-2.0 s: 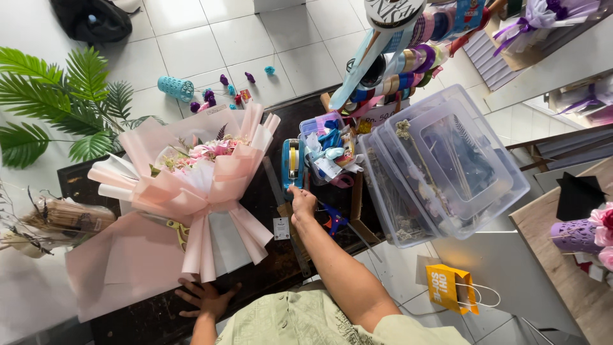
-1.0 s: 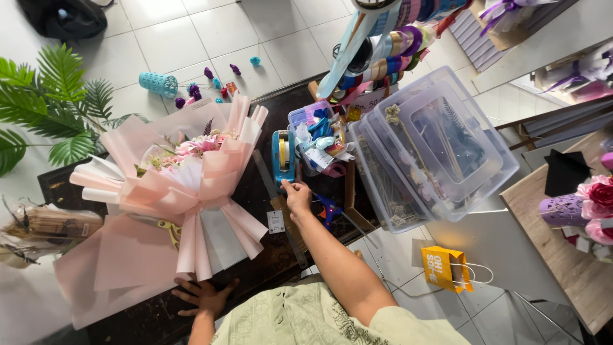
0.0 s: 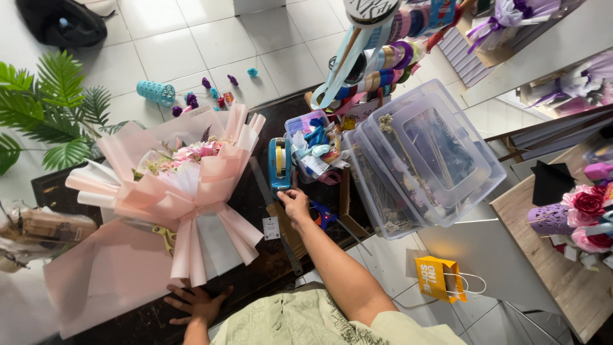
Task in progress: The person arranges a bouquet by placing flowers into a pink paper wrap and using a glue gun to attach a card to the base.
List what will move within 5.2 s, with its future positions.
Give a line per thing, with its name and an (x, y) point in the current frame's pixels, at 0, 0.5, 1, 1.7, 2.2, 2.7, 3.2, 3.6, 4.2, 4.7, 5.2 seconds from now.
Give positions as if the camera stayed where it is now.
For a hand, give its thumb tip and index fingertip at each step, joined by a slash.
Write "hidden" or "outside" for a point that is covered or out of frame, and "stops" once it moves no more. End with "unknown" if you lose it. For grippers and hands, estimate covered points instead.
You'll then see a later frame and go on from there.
pink satin ribbon: hidden hidden hidden hidden hidden hidden (347, 120) (340, 127) (274, 136) (282, 160) (186, 205)
left hand: (239, 289)/(176, 278) (236, 285)/(175, 275) (196, 266)/(191, 278) (288, 208)/(282, 183) (294, 169)/(292, 154) (294, 134)/(293, 125) (321, 143)/(326, 118) (314, 152)/(309, 153) (245, 151)/(248, 157) (246, 185)/(271, 186) (130, 192)/(155, 203)
right hand: (276, 193)/(278, 198) (277, 197)/(279, 194) (282, 196)/(282, 198) (288, 187)/(286, 185) (329, 122)/(332, 118) (341, 101)/(339, 100) (336, 141)/(331, 133) (341, 149)/(333, 140) (263, 197)/(262, 172) (276, 177)/(273, 191) (263, 218)/(260, 227)

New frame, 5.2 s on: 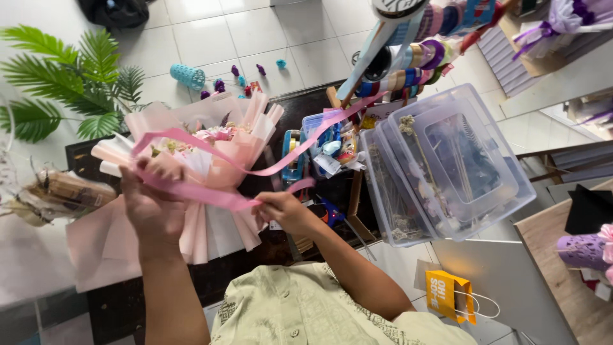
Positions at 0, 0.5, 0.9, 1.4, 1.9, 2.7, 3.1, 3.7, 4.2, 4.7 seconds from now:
pink satin ribbon: (182, 187) (244, 189) (259, 189) (251, 187) (262, 210) (261, 209) (265, 212) (277, 213) (278, 210) (283, 195)
blue hot glue gun: (331, 215) (331, 215) (331, 215) (331, 215) (331, 215) (331, 215) (331, 215) (331, 215) (334, 214) (247, 196)
left hand: (128, 169)/(152, 182) (205, 220)/(206, 221) (134, 221)/(127, 223) (220, 226)/(190, 192) (164, 225)/(164, 224) (177, 208)/(179, 210) (176, 206)/(177, 206) (198, 205)/(197, 202) (206, 214)/(204, 209) (198, 231)/(196, 224)
right hand: (259, 209)/(254, 218) (281, 171)/(278, 171) (301, 184)/(299, 193) (213, 206)/(215, 220) (196, 216)/(196, 213) (209, 194)/(219, 201) (213, 194)/(225, 199) (230, 199)/(238, 208) (322, 223)/(332, 223) (236, 204)/(238, 217)

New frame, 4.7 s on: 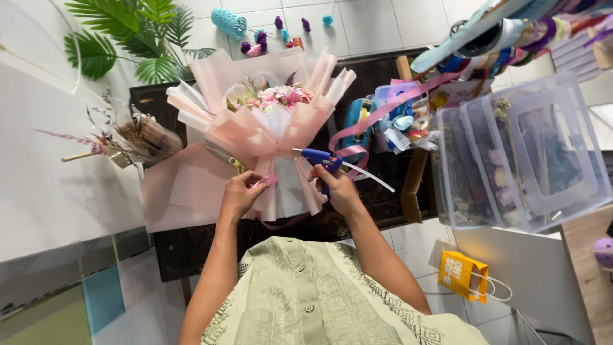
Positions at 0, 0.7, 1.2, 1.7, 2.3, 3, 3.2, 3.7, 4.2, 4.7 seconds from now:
pink satin ribbon: (356, 165) (348, 168) (348, 170) (354, 160) (353, 166) (349, 170) (349, 170) (349, 170) (343, 178) (346, 180)
blue hot glue gun: (322, 161) (301, 157) (301, 160) (308, 166) (309, 161) (301, 156) (299, 157) (299, 158) (360, 171) (381, 193)
left hand: (270, 189)/(268, 183) (261, 183)/(260, 176) (261, 183)/(259, 176) (264, 183)/(263, 176) (265, 182)/(264, 176) (265, 182)/(264, 176) (265, 182)/(264, 176) (266, 182)/(265, 176) (272, 180)/(272, 174) (279, 176)/(279, 176)
right hand: (316, 168)/(314, 181) (293, 164)/(304, 176) (293, 169)/(302, 181) (333, 164)/(335, 141) (301, 166)/(305, 173) (293, 164)/(304, 170) (292, 165)/(303, 171) (293, 167)/(305, 172) (351, 178)/(352, 183) (373, 197)/(379, 205)

